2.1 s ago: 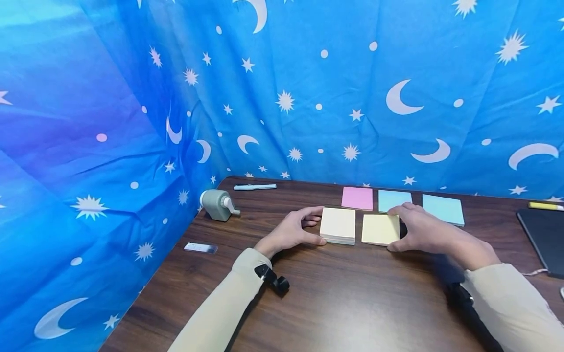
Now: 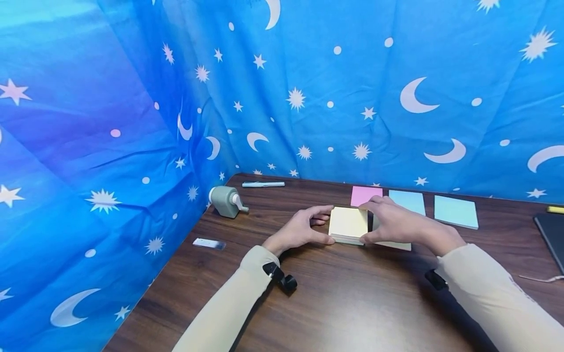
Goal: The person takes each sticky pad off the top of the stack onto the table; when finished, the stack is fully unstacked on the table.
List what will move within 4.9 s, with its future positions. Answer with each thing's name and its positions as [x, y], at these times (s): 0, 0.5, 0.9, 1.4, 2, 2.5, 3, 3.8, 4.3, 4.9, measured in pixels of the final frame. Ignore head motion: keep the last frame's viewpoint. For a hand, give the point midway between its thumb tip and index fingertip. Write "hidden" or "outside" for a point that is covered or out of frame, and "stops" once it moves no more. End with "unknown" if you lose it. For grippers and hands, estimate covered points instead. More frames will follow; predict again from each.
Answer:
yellow sticky pad: [350, 222] [357, 222] [357, 223] [359, 223] [360, 223] [357, 225] [361, 227] [420, 224] [448, 227] [459, 235]
right hand: [361, 225] [368, 225] [367, 226] [369, 227] [371, 228] [371, 230] [374, 231] [424, 233] [456, 234] [459, 241]

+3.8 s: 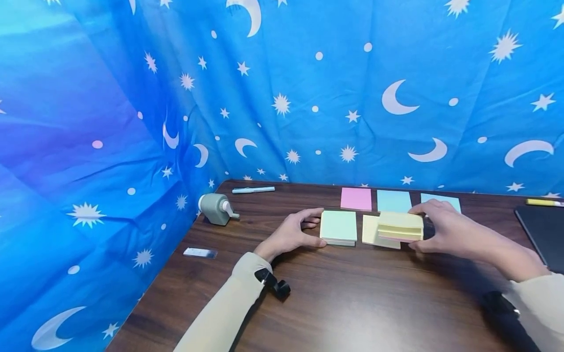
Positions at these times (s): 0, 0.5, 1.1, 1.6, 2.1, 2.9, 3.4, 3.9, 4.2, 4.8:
yellow sticky pad: [400, 226] [428, 227] [440, 235] [435, 239] [424, 237] stops
right hand: [410, 231] [441, 231] [445, 238] [440, 240] [432, 234] [353, 222] [351, 227] [352, 228] [354, 229] [358, 228]

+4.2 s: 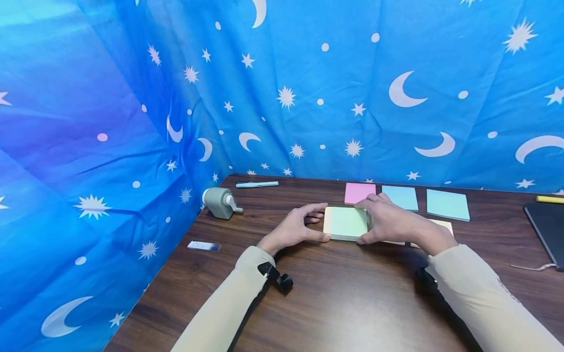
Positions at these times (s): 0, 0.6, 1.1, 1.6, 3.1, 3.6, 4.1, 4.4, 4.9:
green sticky pad: [349, 221] [352, 220] [352, 221] [354, 221] hidden hidden [486, 245] stops

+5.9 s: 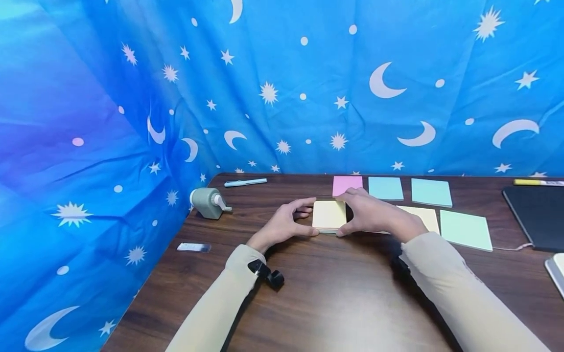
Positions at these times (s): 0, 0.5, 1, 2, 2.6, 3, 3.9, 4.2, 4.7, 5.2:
yellow sticky pad: [329, 214] [331, 212] [340, 210] [348, 208] [371, 223] [377, 251] [373, 255] stops
right hand: [339, 216] [343, 215] [349, 213] [357, 211] [380, 229] [388, 254] [382, 259] [374, 250] [344, 219] [338, 217]

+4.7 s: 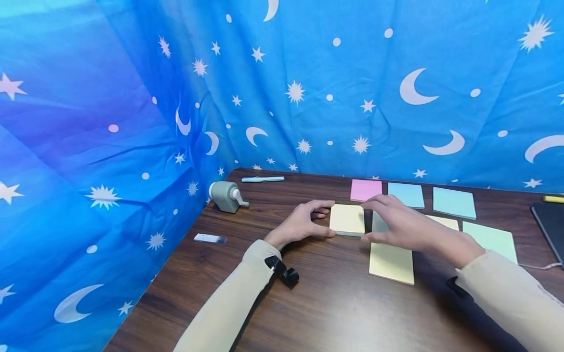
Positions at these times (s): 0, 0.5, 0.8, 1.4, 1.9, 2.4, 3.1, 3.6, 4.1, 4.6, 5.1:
yellow sticky pad: [347, 218] [347, 218] [347, 218] [354, 218] [361, 220] [367, 221] [411, 235] [442, 256] [444, 268] [443, 269] [441, 272]
right hand: [364, 222] [356, 220] [358, 220] [365, 220] [371, 222] [377, 223] [419, 238] [456, 262] [458, 274] [456, 274] [425, 243]

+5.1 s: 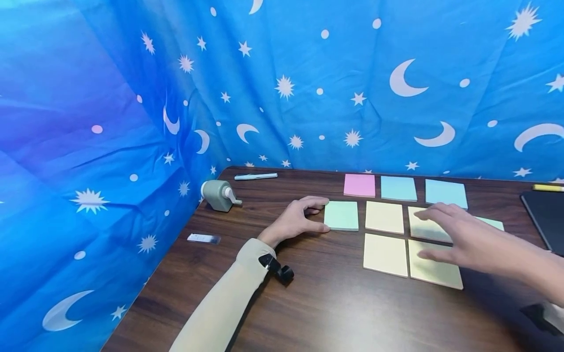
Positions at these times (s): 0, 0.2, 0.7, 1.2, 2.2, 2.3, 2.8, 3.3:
green sticky pad: [341, 215] [341, 215] [341, 215] [341, 215] [351, 214] [355, 215] [390, 222] hidden
right hand: [418, 236] [395, 223] [354, 217] [349, 217] [361, 215] [364, 216] [402, 225] unknown

